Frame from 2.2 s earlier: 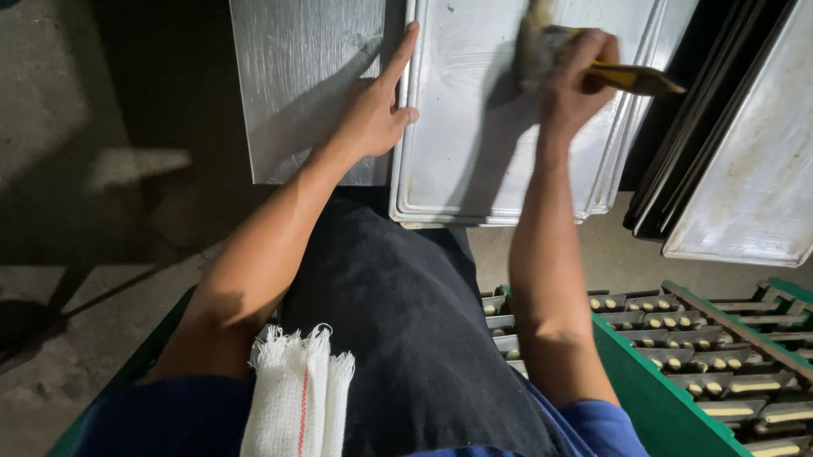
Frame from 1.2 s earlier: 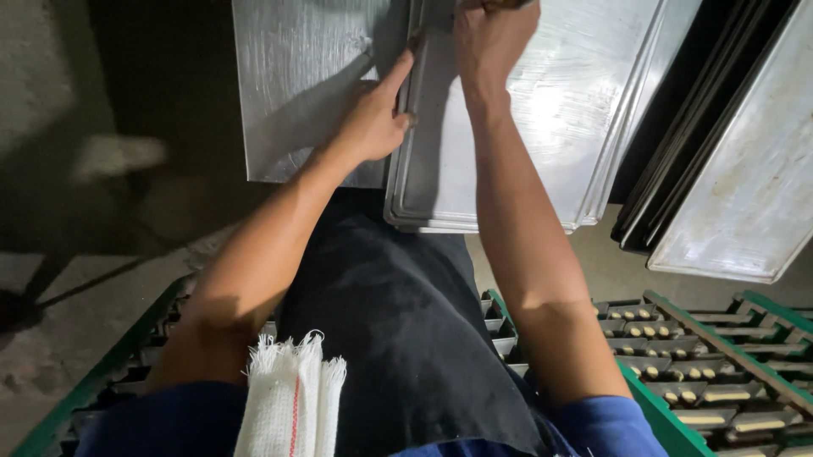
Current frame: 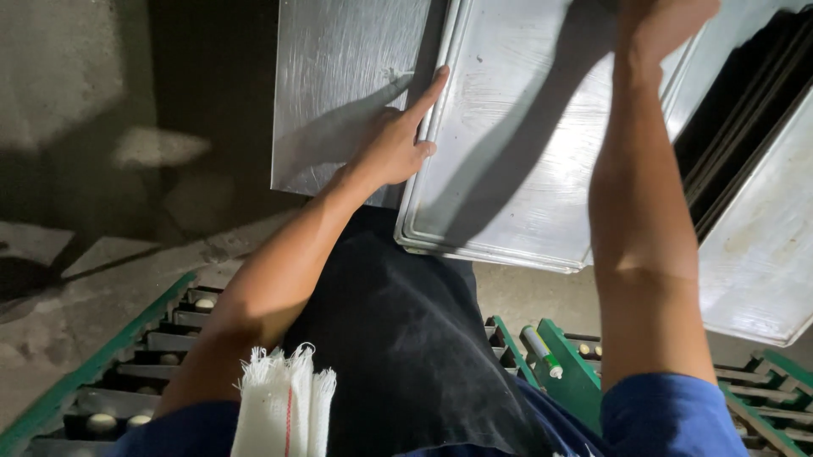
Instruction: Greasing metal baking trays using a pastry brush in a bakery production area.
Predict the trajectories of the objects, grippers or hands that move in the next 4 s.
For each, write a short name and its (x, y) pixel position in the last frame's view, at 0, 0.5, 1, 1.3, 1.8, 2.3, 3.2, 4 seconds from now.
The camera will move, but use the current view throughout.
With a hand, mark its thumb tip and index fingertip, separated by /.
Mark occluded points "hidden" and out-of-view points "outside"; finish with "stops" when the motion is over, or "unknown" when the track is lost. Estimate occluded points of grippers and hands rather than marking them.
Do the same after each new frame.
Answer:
pastry brush with yellow handle: hidden hidden hidden (748, 8) (640, 220) (634, 269) (794, 372) (543, 377)
metal baking tray: (546, 114) (556, 108) (553, 111) (554, 113) (546, 112) (551, 140) (751, 256) outside
left hand: (433, 150)/(442, 66) (430, 145)/(439, 73) (433, 155)/(441, 71) (433, 155)/(441, 73) (425, 165)/(429, 120) (429, 159)/(424, 151) (643, 258)/(626, 262) (697, 254)/(703, 224)

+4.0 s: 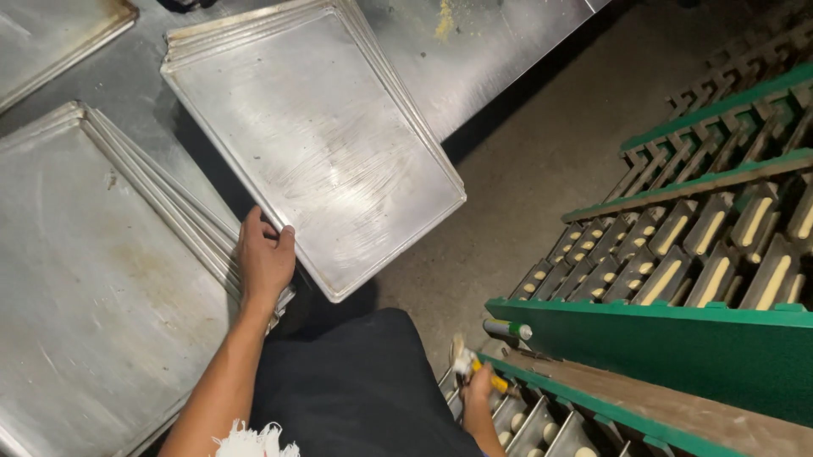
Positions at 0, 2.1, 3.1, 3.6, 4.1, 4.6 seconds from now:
pastry brush with yellow handle: (475, 366) (456, 341) (404, 363) (287, 390) (265, 385) (266, 376)
metal baking tray with yellowish stains: (95, 298) (95, 298) outside outside outside outside
left hand: (290, 230)/(264, 213) outside outside outside outside (2, 392)/outside
right hand: (490, 358)/(477, 359) (461, 329)/(467, 341) (415, 366)/(402, 355) (302, 370)/(288, 359) (276, 365)/(264, 372) (277, 364)/(268, 365)

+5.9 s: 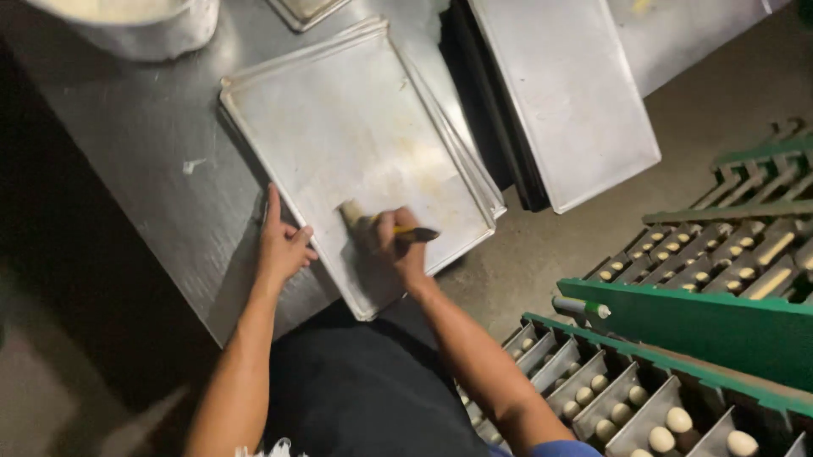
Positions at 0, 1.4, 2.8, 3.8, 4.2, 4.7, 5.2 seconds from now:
pastry brush with yellow handle: (385, 230) (397, 101) (429, 58) (577, 294) (599, 303) (611, 307) (575, 283)
metal baking tray with yellowish stains: (356, 171) (365, 167) (357, 186) (388, 162) (498, 124) (566, 86) (564, 77)
left hand: (309, 229)/(267, 184) (310, 231)/(264, 189) (306, 234)/(267, 198) (326, 223)/(319, 222) (453, 145)/(444, 145) (522, 111)/(506, 110) (349, 254)/(333, 245)
right hand: (385, 220)/(385, 229) (388, 83)/(394, 97) (429, 40)/(430, 60) (590, 283)/(576, 271) (610, 294)/(602, 282) (627, 303)/(614, 291) unknown

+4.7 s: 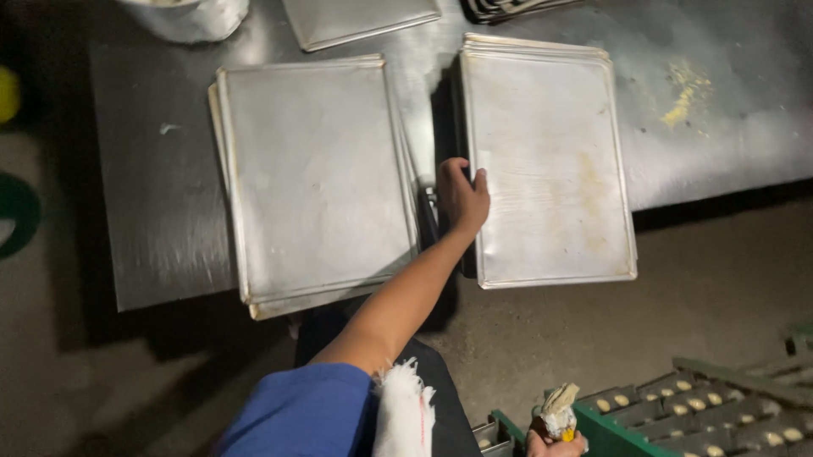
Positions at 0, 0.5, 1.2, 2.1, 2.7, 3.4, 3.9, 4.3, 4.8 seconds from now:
pastry brush with yellow handle: (561, 425) (508, 372) (389, 254) (370, 207) (289, 204) (357, 134) (296, 119) (254, 93) (365, 63)
metal baking tray: (318, 178) (318, 175) (274, 175) (259, 162) (273, 151) (267, 139) (271, 139) (274, 139) (281, 145)
left hand: (481, 170)/(463, 164) (260, 243)/(245, 228) (248, 244)/(230, 205) (243, 242)/(224, 191) (241, 244)/(226, 194) (240, 243)/(221, 190) stops

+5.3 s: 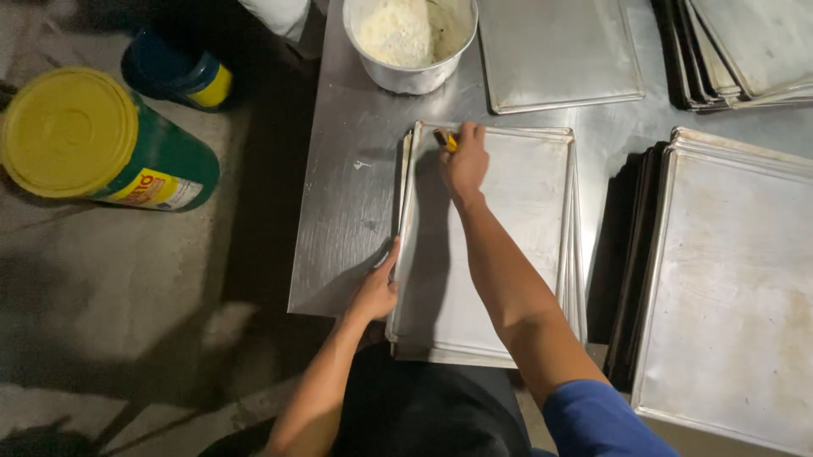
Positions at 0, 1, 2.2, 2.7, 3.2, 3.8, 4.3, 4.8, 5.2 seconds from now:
pastry brush with yellow handle: (448, 140) (566, 374) outside outside outside outside outside (575, 377) (473, 358)
metal baking tray: (485, 241) (462, 263) (729, 295) (744, 293) stops
metal baking tray: hidden hidden (559, 297) (559, 297) (559, 297) (559, 297) (489, 256) (470, 268) (465, 269)
left hand: (396, 284)/(395, 236) (382, 288)/(389, 278) (650, 321)/(640, 313) (632, 335)/(617, 331) (563, 382)/(563, 360) (454, 284)/(446, 249) (398, 287)/(388, 255) (405, 291)/(401, 251) (403, 290)/(398, 248)
right hand: (450, 143)/(462, 131) (584, 361)/(567, 352) outside outside outside outside outside (581, 368)/(572, 367) (472, 347)/(480, 347)

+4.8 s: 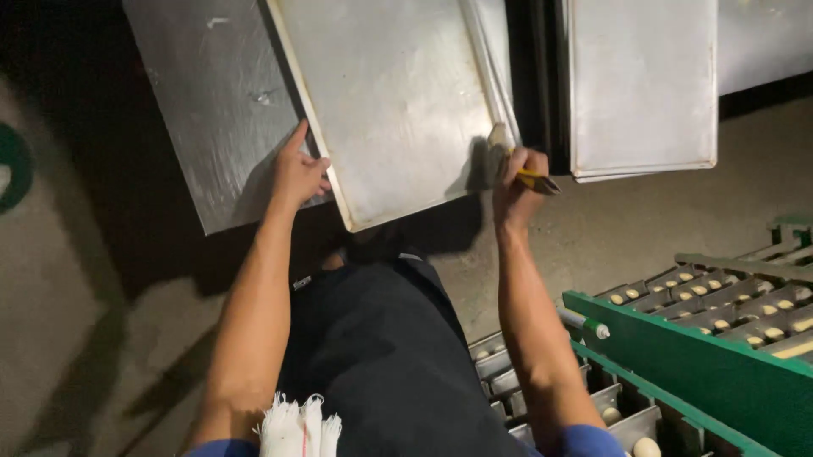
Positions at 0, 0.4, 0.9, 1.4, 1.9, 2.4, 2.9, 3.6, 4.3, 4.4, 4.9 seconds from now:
pastry brush with yellow handle: (518, 168) (423, 190) (389, 164) (479, 88) (340, 120) (410, 56) (413, 1) outside outside outside (477, 157)
metal baking tray: (387, 89) (383, 89) (376, 80) (376, 72) (379, 72) (374, 52) (377, 46) (379, 32) (372, 51) (369, 48) (373, 75)
left hand: (327, 164)/(305, 122) (324, 162)/(300, 118) (323, 160)/(299, 119) (323, 159)/(298, 116) (316, 164)/(301, 115) (325, 158)/(292, 109) (324, 160)/(295, 111) (319, 161)/(293, 113) (317, 160)/(295, 113) (315, 157)/(294, 110) (314, 159)/(306, 151)
right hand: (522, 154)/(514, 161) (418, 179)/(425, 177) (387, 143)/(386, 153) (476, 79)/(478, 80) (334, 106)/(343, 103) (404, 31)/(401, 51) (406, 12)/outside outside outside outside (483, 135)/(469, 134)

